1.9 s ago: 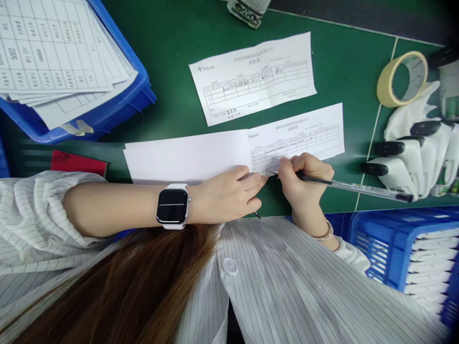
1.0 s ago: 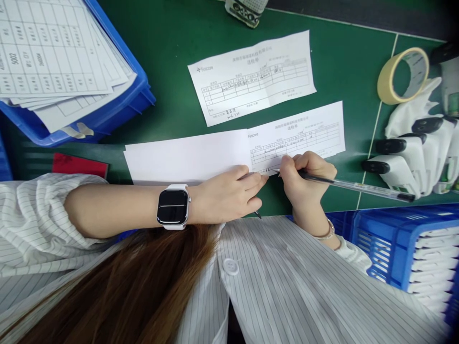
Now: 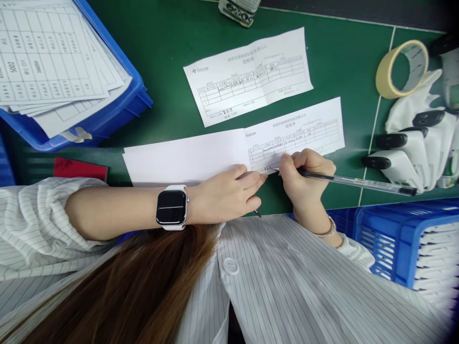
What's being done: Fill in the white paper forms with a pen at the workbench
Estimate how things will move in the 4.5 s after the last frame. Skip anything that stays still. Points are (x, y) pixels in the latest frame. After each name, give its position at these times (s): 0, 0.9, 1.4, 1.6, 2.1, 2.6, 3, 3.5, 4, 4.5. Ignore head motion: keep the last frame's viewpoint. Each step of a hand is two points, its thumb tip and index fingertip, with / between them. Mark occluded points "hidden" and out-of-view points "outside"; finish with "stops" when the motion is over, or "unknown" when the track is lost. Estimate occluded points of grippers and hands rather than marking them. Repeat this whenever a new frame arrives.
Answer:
clear pen with black grip: (344, 181) (357, 175) (336, 189) (335, 188) (334, 188) (340, 184) (322, 176) (315, 170) (323, 186) (341, 207)
pad of white paper forms: (243, 154) (243, 154) (243, 154) (243, 154) (243, 154) (243, 154) (255, 138) (225, 167) (221, 180) (220, 184)
thin black pen: (257, 213) (257, 213) (258, 215) (258, 214) (257, 214) (257, 212) (253, 159) (219, 95) (216, 101) (221, 107)
left hand: (253, 202)/(247, 196) (253, 204)/(247, 197) (251, 200)/(245, 199) (252, 200)/(245, 198) (253, 201)/(244, 198) (247, 214)/(247, 200) (243, 175)/(252, 155) (220, 140)/(220, 123) (236, 155)/(217, 126) (242, 145)/(216, 127)
right hand: (284, 154)/(296, 175) (297, 151)/(311, 173) (280, 163)/(292, 182) (280, 162)/(292, 182) (279, 162)/(292, 181) (327, 152)/(332, 140) (321, 154)/(335, 140) (313, 151)/(319, 142) (305, 161)/(324, 149) (318, 168)/(365, 149)

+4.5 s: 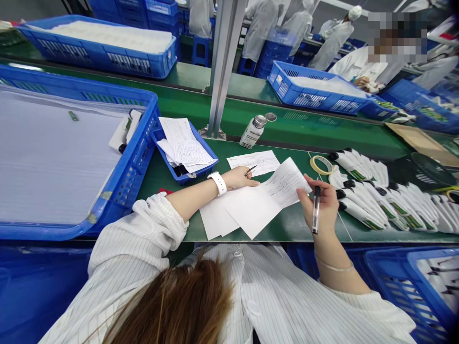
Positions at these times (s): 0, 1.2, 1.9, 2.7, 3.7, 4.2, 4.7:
clear pen with black grip: (316, 209) (279, 235) (307, 218) (302, 190) (307, 190) (316, 183) hidden
thin black pen: (250, 170) (253, 162) (276, 217) (276, 221) stops
left hand: (261, 185)/(247, 178) (255, 175)/(252, 175) (268, 226)/(268, 209) (264, 227)/(265, 212) (266, 223)/(266, 212) (265, 226)/(266, 212) (264, 229)/(266, 212)
right hand: (297, 191)/(310, 183) (259, 225)/(252, 214) (291, 206)/(289, 197) (271, 187)/(283, 195) (278, 185)/(289, 193) (288, 180)/(298, 188) unknown

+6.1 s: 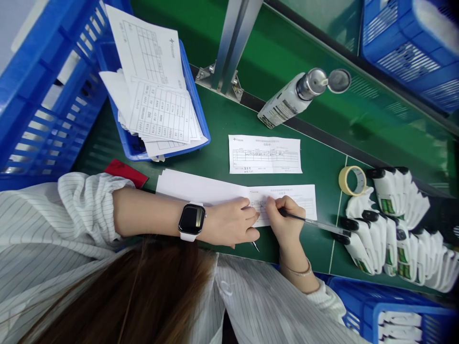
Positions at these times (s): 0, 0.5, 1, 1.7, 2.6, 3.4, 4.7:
clear pen with black grip: (308, 221) (310, 221) (311, 223) (319, 221) (313, 220) (313, 220) (328, 220)
right hand: (269, 199)/(277, 213) (270, 200)/(279, 214) (271, 200)/(280, 214) (278, 198)/(286, 214) (274, 199)/(282, 214) (274, 199)/(283, 214) (296, 195)/(291, 202)

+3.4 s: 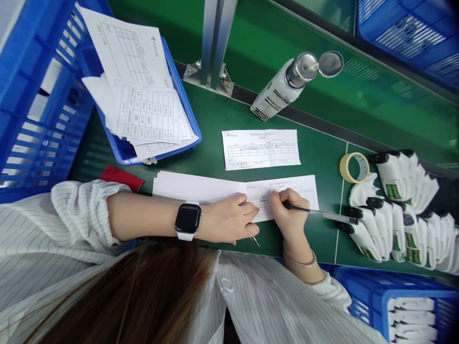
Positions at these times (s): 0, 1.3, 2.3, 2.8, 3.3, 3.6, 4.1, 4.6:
clear pen with black grip: (313, 211) (328, 210) (319, 211) (320, 212) (320, 211) (320, 212) (326, 216) (321, 211)
right hand: (273, 193)/(283, 208) (294, 187)/(290, 195) (279, 192)/(289, 207) (280, 191)/(290, 207) stops

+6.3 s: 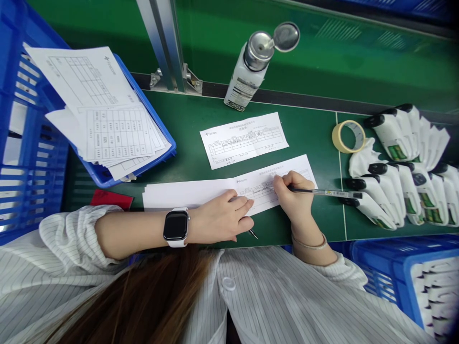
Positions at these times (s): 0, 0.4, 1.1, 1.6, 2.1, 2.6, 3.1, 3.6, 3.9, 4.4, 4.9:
clear pen with black grip: (317, 192) (317, 192) (319, 193) (319, 192) (330, 187) (326, 191) stops

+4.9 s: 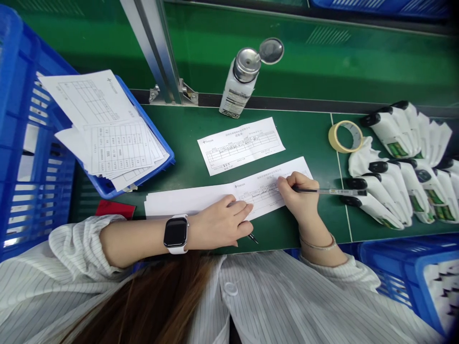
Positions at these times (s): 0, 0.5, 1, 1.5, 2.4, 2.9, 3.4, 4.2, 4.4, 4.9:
clear pen with black grip: (321, 191) (321, 191) (322, 190) (325, 192) (325, 191) (343, 188) (337, 187) (329, 189) (328, 188) (333, 188)
right hand: (280, 179)/(292, 193) (281, 179)/(293, 192) (282, 179)/(294, 192) (285, 178)/(297, 193) (286, 178)/(297, 192) (299, 172)/(309, 186) (292, 174)/(303, 188) (287, 177)/(301, 190) (287, 177)/(301, 190) (292, 175)/(304, 189)

